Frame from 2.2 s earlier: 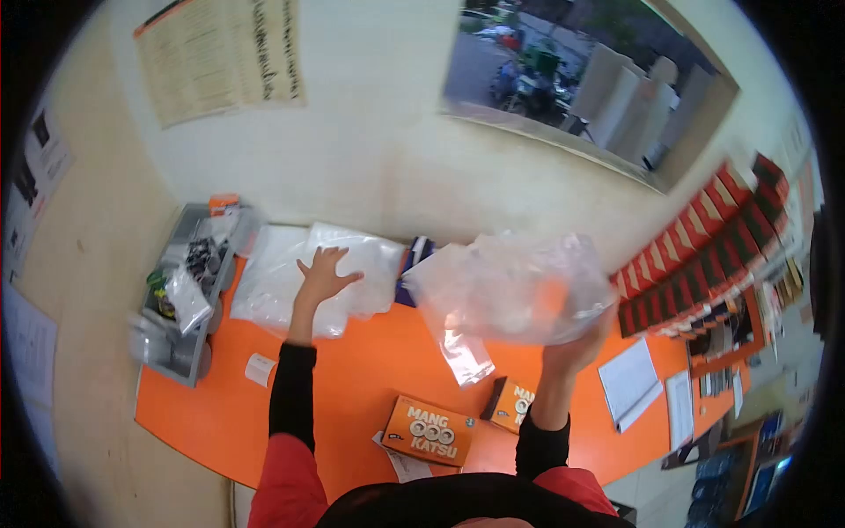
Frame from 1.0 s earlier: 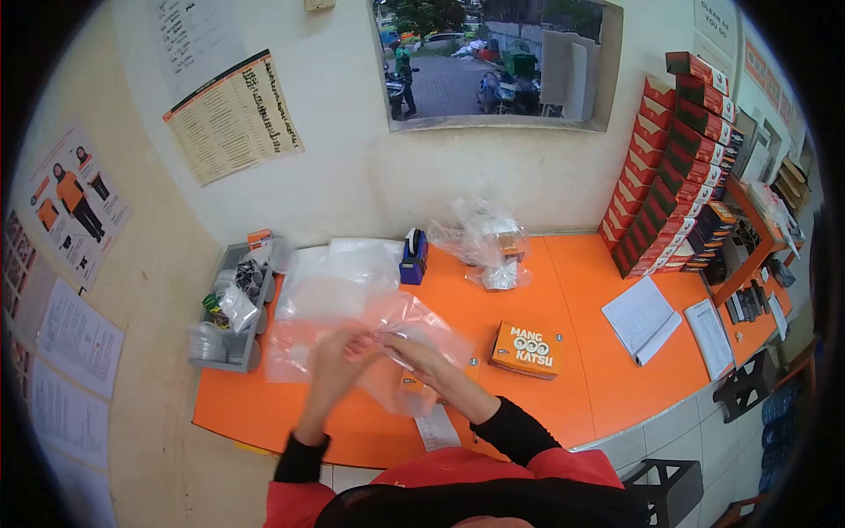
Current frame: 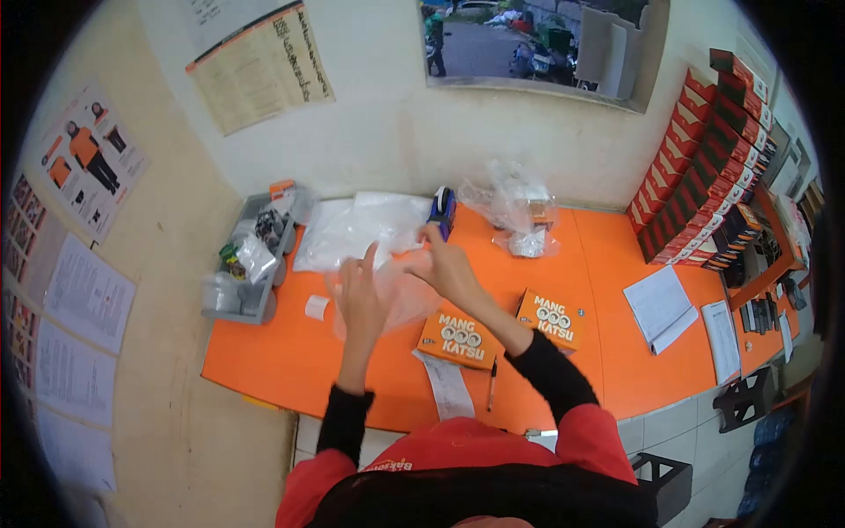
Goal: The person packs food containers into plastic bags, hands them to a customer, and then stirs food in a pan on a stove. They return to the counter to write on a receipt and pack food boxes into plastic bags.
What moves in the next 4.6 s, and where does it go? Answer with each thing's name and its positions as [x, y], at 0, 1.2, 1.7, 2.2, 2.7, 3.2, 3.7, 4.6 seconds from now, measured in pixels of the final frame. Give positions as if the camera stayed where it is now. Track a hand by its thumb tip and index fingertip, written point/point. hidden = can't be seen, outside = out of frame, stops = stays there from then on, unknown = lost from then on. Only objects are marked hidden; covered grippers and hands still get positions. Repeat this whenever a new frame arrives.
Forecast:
large clear plastic bag: [383, 298] [403, 277] [449, 307] [454, 316] [416, 315] [416, 315] [402, 322] [365, 281]
orange Mang Katsu food box: [459, 339] [430, 316] [420, 292] [414, 305] [409, 304] [409, 304] [409, 304] hidden
orange Mang Katsu food box: [551, 319] [551, 319] [551, 319] [551, 319] [542, 327] [541, 334] [415, 308] [391, 307]
left hand: [364, 282]/[359, 253] [401, 336]/[403, 324] [343, 269]/[352, 278] [406, 313]/[429, 299] [483, 361]/[499, 359] [511, 344]/[478, 321] [406, 378]/[400, 374] [309, 307]/[315, 294]
right hand: [421, 259]/[432, 234] [431, 308]/[428, 301] [431, 287]/[429, 277] [426, 297]/[417, 299] [512, 303]/[508, 304] [547, 311]/[534, 307] [416, 295]/[416, 304] [297, 189]/[287, 181]

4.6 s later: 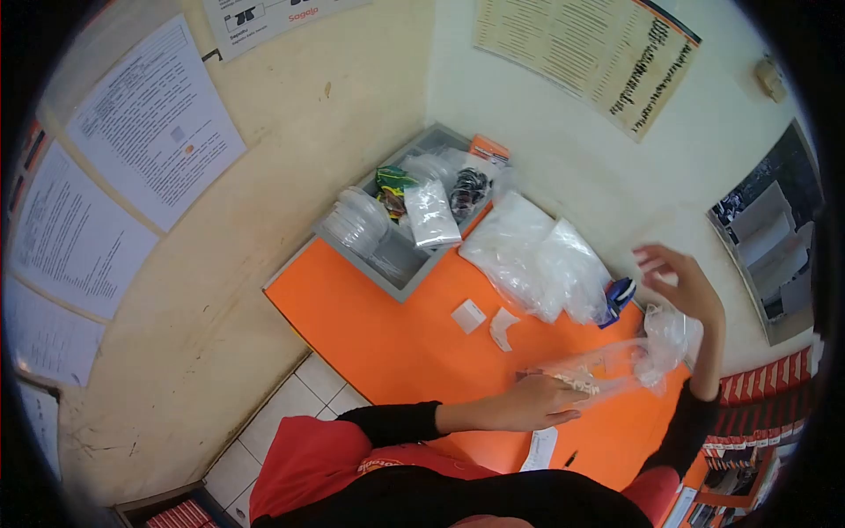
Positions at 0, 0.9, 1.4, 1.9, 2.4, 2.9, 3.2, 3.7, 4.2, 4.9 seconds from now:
large clear plastic bag: [588, 376] [609, 364] [609, 364] [609, 364] [609, 364] [609, 364] [609, 364] [587, 374] [598, 412] [593, 412]
orange Mang Katsu food box: [561, 385] [597, 395] stops
long white paper receipt: [540, 449] [540, 449] [540, 449] [540, 449] [540, 449] [540, 449] [540, 449] [540, 449] [551, 458] [594, 391]
pack of small plastic bags: [430, 214] [421, 205] [411, 245] [426, 235] [437, 236] stops
small clear plastic bag: hidden hidden hidden [456, 198] [464, 192] [657, 203] [631, 364] [561, 392] hidden hidden
left hand: [573, 412]/[580, 396] [387, 267]/[389, 255] [403, 270]/[405, 260] [429, 242]/[427, 221] [451, 176]/[452, 169] [623, 201]/[662, 173] [582, 401]/[614, 392] [578, 406]/[578, 404] [577, 434]/[591, 415] [576, 445]/[583, 432]
right hand: [646, 285]/[638, 258] [425, 237]/[418, 229] [431, 227]/[428, 220] [474, 182]/[471, 181] [483, 179]/[479, 173] [681, 204]/[682, 197] [632, 382]/[634, 374] [545, 385]/[547, 384] [561, 457]/[561, 448] [579, 406]/[585, 401]

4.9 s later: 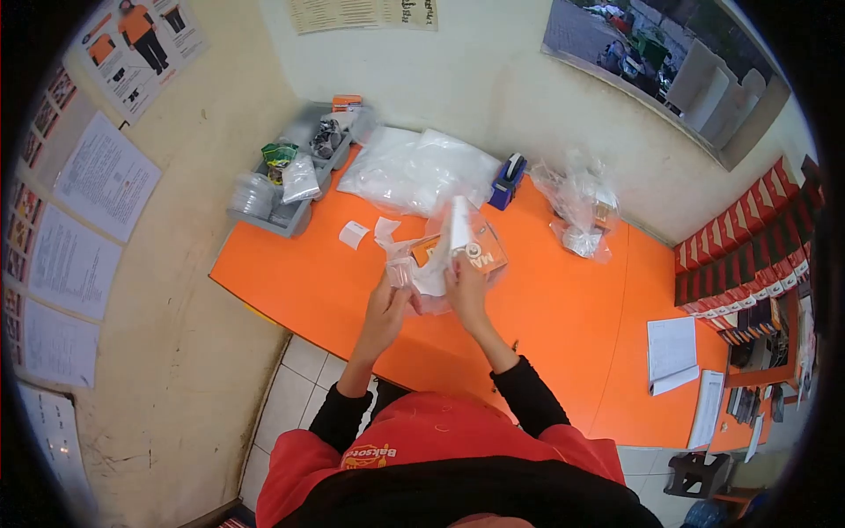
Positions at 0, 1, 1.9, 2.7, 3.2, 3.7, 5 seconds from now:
large clear plastic bag: [442, 261] [449, 254] [468, 253] [464, 266] [462, 287] [470, 302] [360, 294]
orange Mang Katsu food box: [462, 255] [462, 255] [462, 255] [469, 275] [462, 285] [472, 313] [351, 311]
long white paper receipt: [446, 244] [418, 254] [450, 252] [460, 283] [434, 282] [448, 320] [356, 309]
left hand: [406, 288]/[412, 274] [406, 271]/[408, 257] [437, 241]/[434, 229] [461, 271]/[458, 246] [486, 294]/[484, 267] [511, 274]/[514, 274] [362, 304]/[360, 295]
right hand: [449, 269]/[454, 263] [409, 290]/[411, 275] [532, 262]/[542, 249] [472, 270]/[500, 232] [488, 289]/[490, 268] [460, 309]/[451, 299] [323, 283]/[319, 269]

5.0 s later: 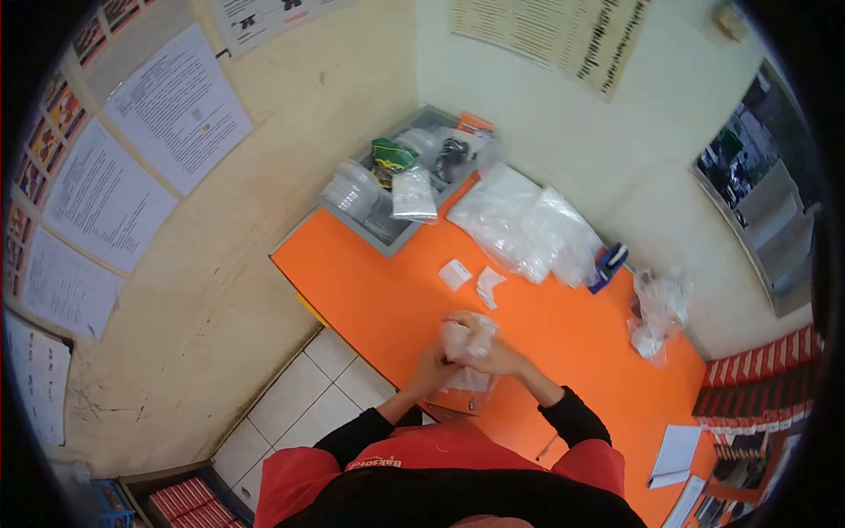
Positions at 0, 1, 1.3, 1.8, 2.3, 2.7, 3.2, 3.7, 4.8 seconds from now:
large clear plastic bag: [465, 354] [434, 334] [439, 326] [449, 335] [438, 321] [438, 321] [447, 325] [477, 351] [664, 359]
orange Mang Katsu food box: [462, 376] [435, 337] [440, 334] [441, 340] [444, 337] [443, 339] [453, 344] [479, 356] [665, 358]
long white paper receipt: [469, 376] [449, 320] [444, 305] [451, 303] [457, 308] [456, 310] [466, 305] [489, 325] [671, 347]
thin plastic tie: hidden [367, 218] [423, 256] [461, 321] [443, 333] [451, 335] hidden hidden hidden
left hand: [464, 365]/[464, 354] [442, 347]/[448, 330] [441, 349]/[447, 334] [445, 335]/[452, 328] [441, 326]/[446, 316] [443, 326]/[448, 318] [448, 331]/[452, 321] [461, 367]/[464, 358] [588, 469]/[598, 462]
right hand: [454, 349]/[449, 330] [369, 219]/[369, 216] [434, 244]/[435, 240] [458, 333]/[462, 325] [449, 335]/[449, 327] [453, 332]/[468, 329] [465, 332]/[462, 332] [477, 365]/[477, 364] outside/[547, 525]

